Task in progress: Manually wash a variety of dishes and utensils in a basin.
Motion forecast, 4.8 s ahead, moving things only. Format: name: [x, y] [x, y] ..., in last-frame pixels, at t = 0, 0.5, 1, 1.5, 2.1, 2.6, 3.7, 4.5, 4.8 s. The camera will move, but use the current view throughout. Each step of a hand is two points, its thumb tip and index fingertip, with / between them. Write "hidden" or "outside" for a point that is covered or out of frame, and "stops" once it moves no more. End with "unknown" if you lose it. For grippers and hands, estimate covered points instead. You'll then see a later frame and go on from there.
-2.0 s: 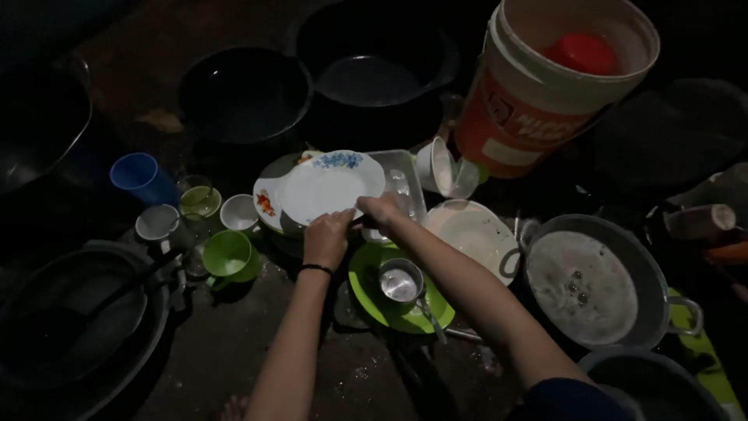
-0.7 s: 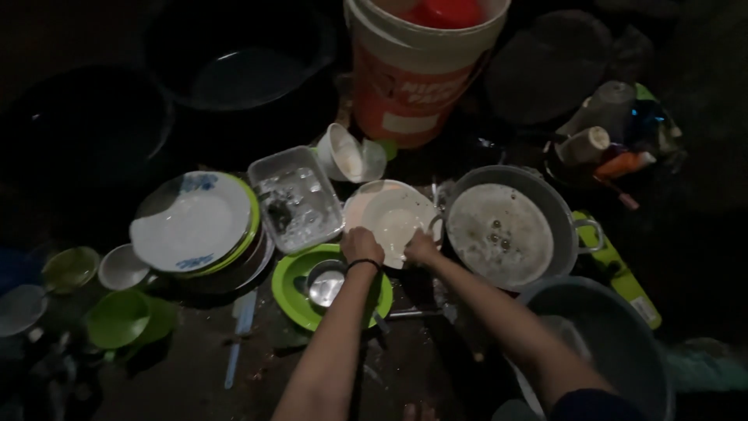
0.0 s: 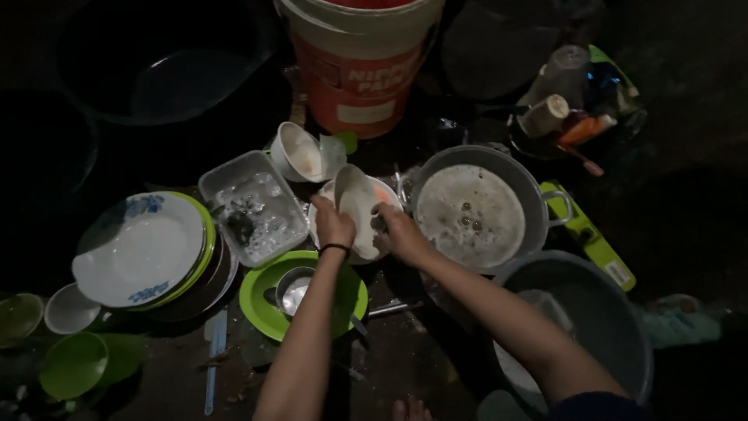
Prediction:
cream ceramic plate: [356, 212] [377, 203] [442, 223] [442, 228] [429, 221] [440, 230] [394, 219] [395, 212] [351, 202]
dark green scouring pad: [380, 222] [525, 259] [501, 310] [494, 298] [434, 242] [446, 194] [446, 199] [364, 199] [396, 192]
left hand: [339, 213]/[321, 199] [349, 221]/[327, 190] [399, 231]/[384, 202] [395, 215]/[390, 203] [381, 203]/[389, 193] [391, 210]/[393, 201] [340, 194]/[359, 191] [341, 199]/[355, 198] [291, 190]/[310, 186]
right hand: [375, 235]/[375, 213] [518, 250]/[518, 243] [494, 312]/[491, 304] [506, 298]/[499, 291] [426, 258]/[418, 239] [428, 222]/[440, 186] [429, 200]/[443, 179] [364, 197]/[365, 191] [400, 202]/[393, 176]

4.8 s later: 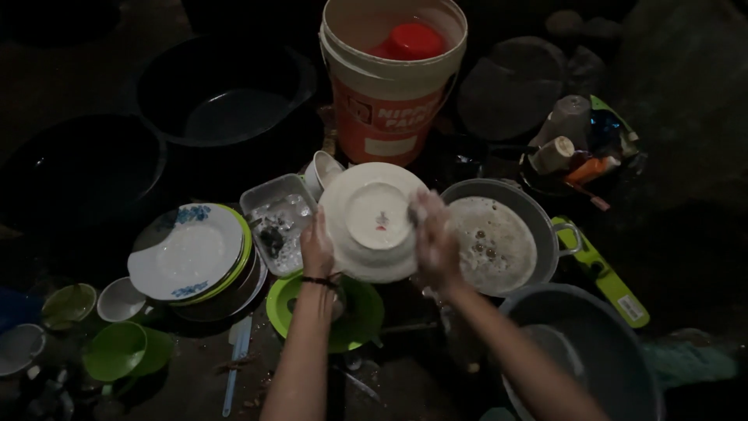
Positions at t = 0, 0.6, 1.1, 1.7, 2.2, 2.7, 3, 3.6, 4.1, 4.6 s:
cream ceramic plate: [375, 221] [314, 198] [209, 253] [187, 250] stops
white enamel plate with floral sprigs: [351, 237] [351, 237] [351, 237] [351, 237] [351, 237] [372, 243] [366, 249] [428, 202] [488, 233] [490, 229]
dark green scouring pad: [417, 213] [319, 235] [263, 248] [351, 245] [369, 256] [390, 268] [395, 269] [491, 235] [532, 315] [518, 267]
left hand: [318, 209]/[335, 206] [302, 218]/[301, 220] [240, 273]/[247, 251] [292, 269]/[288, 252] [341, 277]/[342, 268] [358, 254]/[363, 262] [356, 255]/[344, 249] [389, 233]/[361, 214] [430, 255]/[409, 235] [439, 260]/[428, 232]
right hand: [421, 223]/[415, 198] [324, 174]/[296, 196] [252, 233]/[261, 241] [344, 232]/[341, 232] [376, 286]/[376, 284] [393, 276]/[384, 268] [393, 284]/[387, 266] [507, 209]/[501, 210] [515, 319]/[541, 297] [524, 246]/[516, 235]

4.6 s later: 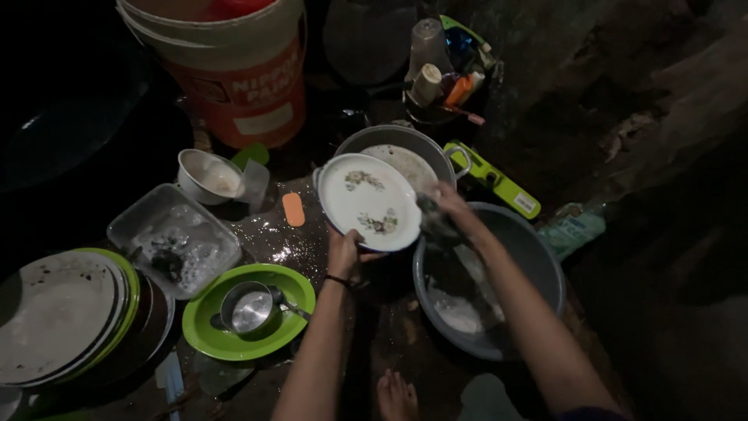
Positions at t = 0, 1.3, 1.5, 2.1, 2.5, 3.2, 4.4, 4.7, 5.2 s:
white enamel plate with floral sprigs: [368, 202] [356, 212] [327, 209] [325, 194] [345, 215] [308, 217] [81, 313] [70, 315] [66, 327]
dark green scouring pad: [434, 218] [357, 181] [323, 236] [379, 178] [339, 175] [315, 162] [177, 276] [235, 299] [260, 296]
small steel cup: [249, 308] [249, 308] [249, 308] [249, 308] [249, 308] [249, 308] [249, 308] [249, 308] [231, 282]
left hand: [359, 236]/[342, 212] [326, 242]/[322, 204] [289, 221]/[299, 210] [301, 211]/[296, 195] [332, 238]/[325, 220] [297, 232]/[292, 221] [124, 355]/[114, 311] [147, 338]/[103, 318] [218, 289]/[211, 283]
right hand: [433, 196]/[424, 188] [350, 193]/[360, 156] [344, 275]/[311, 243] [364, 177]/[361, 163] [330, 180]/[309, 161] [295, 171]/[291, 147] [153, 279]/[152, 259] [244, 314]/[234, 300] [273, 306]/[255, 298]

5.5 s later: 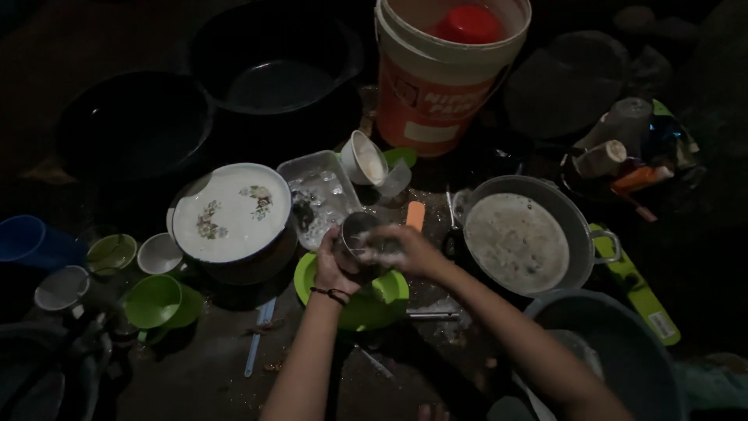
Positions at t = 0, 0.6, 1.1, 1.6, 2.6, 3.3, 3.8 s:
dark green scouring pad: [380, 249] [384, 240] [416, 209] [408, 224] [427, 233] [387, 236] [365, 238]
small steel cup: [361, 237] [385, 241] [406, 228] [397, 230] [411, 233] [395, 217] [279, 206]
left hand: [330, 224]/[359, 220] [361, 220]/[376, 219] [383, 219]/[393, 211] [399, 246]/[399, 222] [389, 220]/[397, 221] [359, 211]/[379, 205] [305, 212]/[296, 212]
right hand: [376, 262]/[366, 239] [384, 245]/[374, 235] [428, 196]/[414, 197] [389, 221]/[391, 216] [442, 194]/[431, 193] [395, 234]/[414, 198] [363, 223]/[353, 231]

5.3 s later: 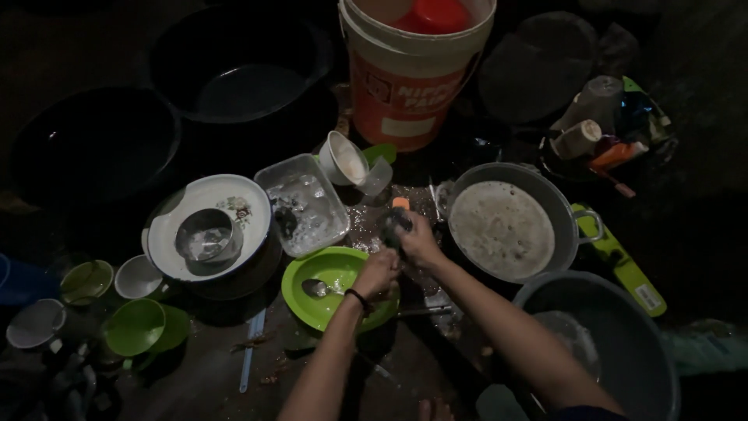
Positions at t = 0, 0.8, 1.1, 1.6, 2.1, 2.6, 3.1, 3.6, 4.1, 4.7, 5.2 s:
dark green scouring pad: [394, 227] [458, 205] [485, 219] [546, 294] [536, 255] [481, 217] [349, 178] [329, 252] [362, 293] [370, 227] [371, 207]
metal spoon: [392, 246] [446, 233] [472, 251] [497, 254] [485, 237] [470, 244] [329, 217] [204, 244] [193, 264] stops
metal spoon: [331, 291] [331, 291] [331, 291] [331, 291] [331, 291] [331, 291] [331, 291] [331, 291] [342, 292] [352, 232] [356, 225]
left hand: [397, 264]/[393, 264] [447, 266]/[444, 263] [468, 261]/[468, 270] [483, 267]/[491, 277] [471, 250]/[471, 256] [457, 257]/[458, 250] [330, 226]/[329, 217] [207, 264]/[206, 254] [287, 240]/[283, 256] [356, 241]/[360, 241] [367, 237]/[372, 235]
right hand: [391, 224]/[388, 214] [449, 216]/[447, 218] [486, 223]/[493, 210] [537, 295]/[552, 293] [541, 242]/[525, 243] [467, 204]/[460, 209] [337, 163]/[343, 172] [320, 253]/[324, 233] [350, 300]/[352, 297] [384, 201]/[365, 193] [357, 216]/[354, 220]

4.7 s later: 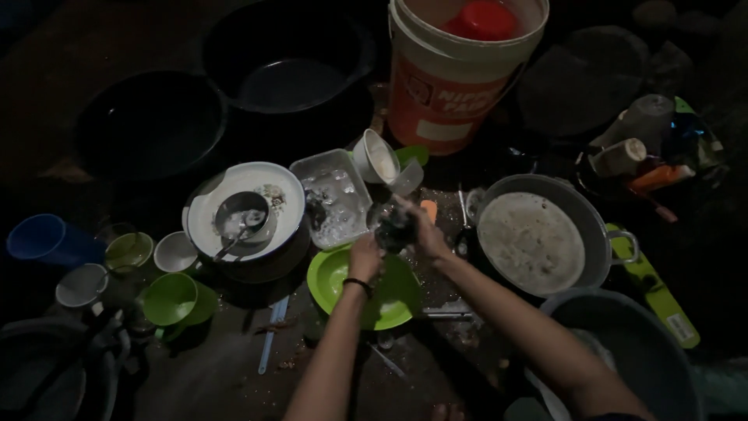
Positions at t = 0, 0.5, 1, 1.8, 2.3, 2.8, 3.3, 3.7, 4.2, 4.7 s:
dark green scouring pad: [395, 228] [397, 208] [414, 208] hidden hidden [324, 271] [368, 223] [493, 224] [569, 343] [616, 274]
metal spoon: [376, 232] [381, 225] [246, 226] [233, 248] stops
lime green plastic dish: [363, 287] [363, 287] [363, 287] [359, 277] [386, 283] stops
long metal spatula: [425, 313] [425, 313] [425, 313] [379, 312] [350, 311] [369, 311] [355, 301] [427, 276] [487, 303] [483, 298]
left hand: [378, 240]/[382, 241] [390, 237]/[395, 236] [262, 220]/[265, 225] [266, 269]/[265, 272] [300, 304]/[296, 300] [292, 287]/[288, 285] [317, 292]/[302, 299] [433, 269]/[435, 271] [492, 299]/[489, 300] [489, 295]/[487, 301]
right hand: [413, 204]/[393, 194] [383, 216]/[379, 219] [407, 220]/[412, 214] [311, 305]/[312, 303] [352, 295]/[357, 293] [336, 277]/[324, 259] [365, 226]/[370, 211] [496, 213]/[493, 214] [562, 321]/[598, 332] [645, 262]/[634, 260]

